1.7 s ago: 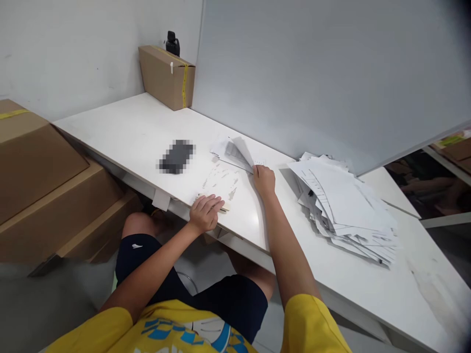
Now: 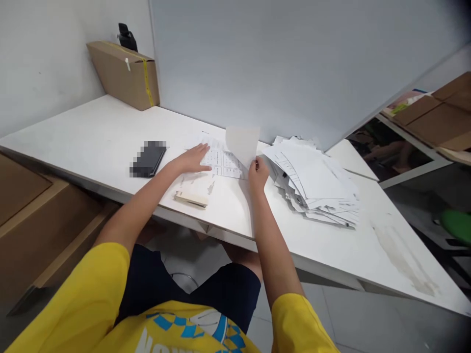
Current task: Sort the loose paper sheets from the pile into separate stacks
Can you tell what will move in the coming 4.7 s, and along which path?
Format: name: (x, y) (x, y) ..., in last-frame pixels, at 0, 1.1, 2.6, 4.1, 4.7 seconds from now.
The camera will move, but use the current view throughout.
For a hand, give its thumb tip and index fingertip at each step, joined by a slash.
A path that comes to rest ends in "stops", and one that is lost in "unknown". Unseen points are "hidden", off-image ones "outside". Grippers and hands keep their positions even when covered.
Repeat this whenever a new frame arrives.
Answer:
printed white paper sheet: (243, 145) (254, 141) (254, 142) (225, 155) (236, 152)
left hand: (210, 172)/(210, 150) (219, 165)/(222, 159) (211, 153)/(205, 143) (205, 154)/(211, 160) (216, 166)/(216, 145)
right hand: (254, 163)/(250, 160) (268, 162)/(264, 158) (267, 162)/(264, 161) (222, 171)/(229, 157) (235, 164)/(241, 158)

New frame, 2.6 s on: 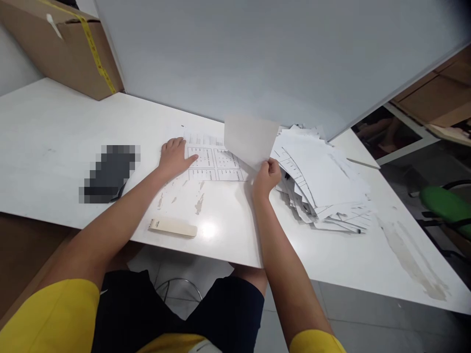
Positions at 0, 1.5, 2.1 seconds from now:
printed white paper sheet: (250, 140) (214, 158) (227, 153)
left hand: (196, 155)/(188, 141) (188, 158)/(197, 163) (203, 173)/(201, 144)
right hand: (267, 164)/(262, 161) (211, 179)/(219, 158) (227, 168)/(234, 158)

